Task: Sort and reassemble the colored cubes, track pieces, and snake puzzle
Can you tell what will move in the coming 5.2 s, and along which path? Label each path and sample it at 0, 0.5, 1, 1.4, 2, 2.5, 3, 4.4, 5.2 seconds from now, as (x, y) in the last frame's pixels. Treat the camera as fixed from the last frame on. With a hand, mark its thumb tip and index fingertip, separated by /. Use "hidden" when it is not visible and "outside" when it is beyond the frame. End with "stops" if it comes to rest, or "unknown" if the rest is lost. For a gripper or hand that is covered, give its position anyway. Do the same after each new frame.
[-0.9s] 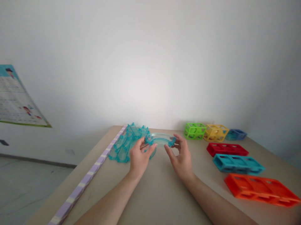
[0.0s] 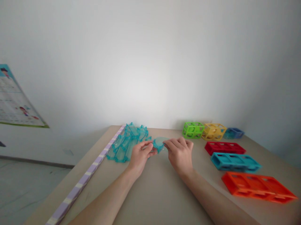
clear teal curved track tube: (163, 142) (182, 142) (190, 140) stops
clear teal curved track half: hidden hidden hidden hidden (147, 147) (152, 151) (154, 151) (164, 162) (164, 158)
left hand: (155, 143)/(153, 143) (154, 145)/(154, 143) (153, 150)/(153, 144) (154, 150)/(155, 146) (138, 149)/(142, 139) (143, 149)/(148, 140) (147, 148)/(149, 145) (137, 142)/(138, 145) (140, 143)/(145, 146)
right hand: (167, 144)/(164, 144) (185, 145)/(182, 140) (177, 145)/(177, 141) (178, 145)/(178, 141) (153, 166)/(147, 155) (157, 163)/(153, 158) (163, 156)/(160, 155) (160, 147)/(156, 148) (160, 142)/(157, 147)

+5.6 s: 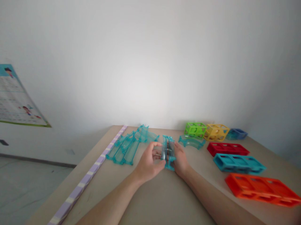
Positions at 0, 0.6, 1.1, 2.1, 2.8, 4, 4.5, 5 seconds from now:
clear teal curved track half: (166, 160) (165, 162) (161, 154) (154, 151) (155, 160) (152, 159) (153, 162) (153, 159)
clear teal curved track half: (162, 152) (156, 165) (151, 159) (151, 155) (151, 161) (150, 161) (150, 163) (152, 161)
left hand: (166, 161)/(163, 148) (156, 141)/(160, 147) (148, 137)/(152, 139) (148, 137)/(149, 138) (152, 138)/(152, 144) (148, 139)/(149, 140) (151, 143)/(154, 146) (153, 145)/(155, 153)

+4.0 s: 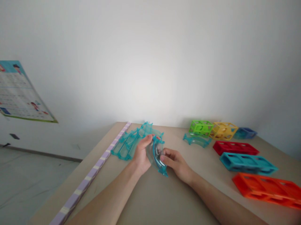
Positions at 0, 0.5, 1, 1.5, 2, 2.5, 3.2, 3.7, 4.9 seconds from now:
clear teal curved track half: (159, 156) (159, 159) (159, 156) (184, 145) (198, 148) (202, 151) stops
clear teal curved track half: (157, 157) (157, 160) (158, 158) (183, 147) (198, 150) (202, 153) stops
clear teal curved track half: hidden hidden hidden hidden hidden hidden (130, 134) (127, 128) (162, 153)
left hand: (153, 136)/(155, 137) (156, 140)/(159, 143) (159, 142)/(161, 150) (159, 141)/(166, 147) (157, 143)/(161, 145) (158, 145)/(161, 145) (138, 142)/(138, 137) (133, 132)/(133, 131) (130, 128)/(131, 122)
right hand: (160, 156)/(163, 163) (166, 159)/(161, 154) (164, 159)/(162, 161) (179, 152)/(175, 144) (184, 151)/(181, 149) (191, 150)/(188, 148) (166, 153)/(162, 147) (165, 154)/(160, 148) (160, 151)/(165, 147)

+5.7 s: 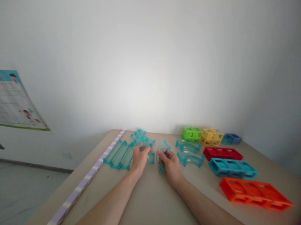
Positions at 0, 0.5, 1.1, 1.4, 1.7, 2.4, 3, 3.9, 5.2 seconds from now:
clear teal curved track half: (161, 155) (161, 159) (163, 151) (154, 158) (156, 155) (151, 159) (155, 156) (155, 158) (141, 171)
clear teal curved track half: (146, 153) (151, 163) (148, 159) (150, 161) (151, 161) (149, 162) (152, 158) (153, 161) (140, 173)
left hand: (151, 145)/(150, 150) (152, 147)/(150, 156) (150, 144)/(148, 154) (153, 147)/(156, 153) (154, 147)/(156, 147) unknown
right hand: (158, 151)/(160, 157) (156, 153)/(158, 160) (161, 152)/(161, 153) (160, 163)/(153, 171) (164, 158)/(156, 162) (158, 163)/(151, 170) (160, 152)/(162, 143) (157, 156)/(155, 151) (146, 179)/(140, 181)

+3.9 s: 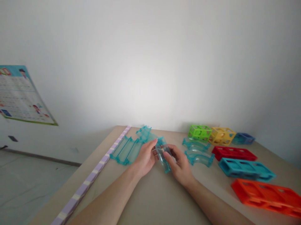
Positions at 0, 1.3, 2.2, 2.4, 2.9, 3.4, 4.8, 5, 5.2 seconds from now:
clear teal curved track half: (164, 156) (151, 168) (192, 169) (203, 174) (214, 176) (211, 176) stops
clear teal curved track half: (161, 159) (149, 171) (192, 172) (203, 176) (214, 179) (211, 180) stops
clear teal straight track half: (135, 152) (135, 152) (135, 152) (135, 152) (135, 152) (135, 152) (140, 152) (147, 156) (154, 156)
clear teal straight track half: (127, 151) (127, 151) (127, 151) (127, 151) (127, 151) (127, 151) (131, 152) (138, 154) (142, 155)
clear teal straight track half: (119, 148) (119, 148) (119, 148) (119, 148) (119, 148) (119, 148) (123, 151) (126, 153) (129, 155)
left hand: (158, 140)/(160, 143) (161, 148)/(164, 152) (158, 146)/(157, 148) (159, 146)/(158, 148) (158, 147)/(158, 149) (156, 151)/(159, 150) (143, 143)/(141, 140) (148, 144)/(146, 143) (144, 143)/(146, 140)
right hand: (165, 154)/(163, 149) (155, 177)/(148, 178) (170, 173)/(164, 167) (175, 172)/(171, 168) (182, 175)/(181, 173) (175, 172)/(168, 170) (161, 165)/(155, 162) (158, 158)/(156, 150) (157, 162)/(155, 151)

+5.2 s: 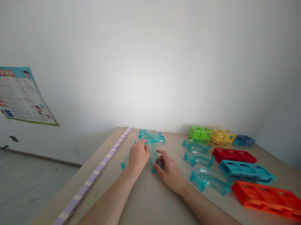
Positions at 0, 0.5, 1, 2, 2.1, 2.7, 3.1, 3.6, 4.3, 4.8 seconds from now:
clear teal straight track half: (154, 157) (155, 150) (155, 150) (157, 149) (157, 150) (159, 157) (161, 158) (162, 158) (172, 151) (168, 149)
clear teal straight track half: (130, 156) (128, 155) (131, 154) (142, 151) (147, 152) (153, 159) (156, 159) (156, 159) (167, 149) (164, 149)
left hand: (145, 145)/(147, 142) (140, 147)/(139, 148) (134, 148)/(134, 149) (142, 132)/(148, 139) (148, 134)/(152, 142) (153, 138)/(160, 147) (156, 141)/(159, 149) (157, 142)/(161, 149) (159, 149)/(160, 147) (151, 152)/(157, 147)
right hand: (158, 164)/(156, 152) (165, 154)/(162, 149) (165, 153)/(162, 150) (165, 151)/(161, 150) (162, 153)/(159, 155) (159, 156)/(159, 166) (160, 155)/(162, 166) (162, 154)/(163, 166) (171, 151)/(170, 148) (167, 150)/(165, 150)

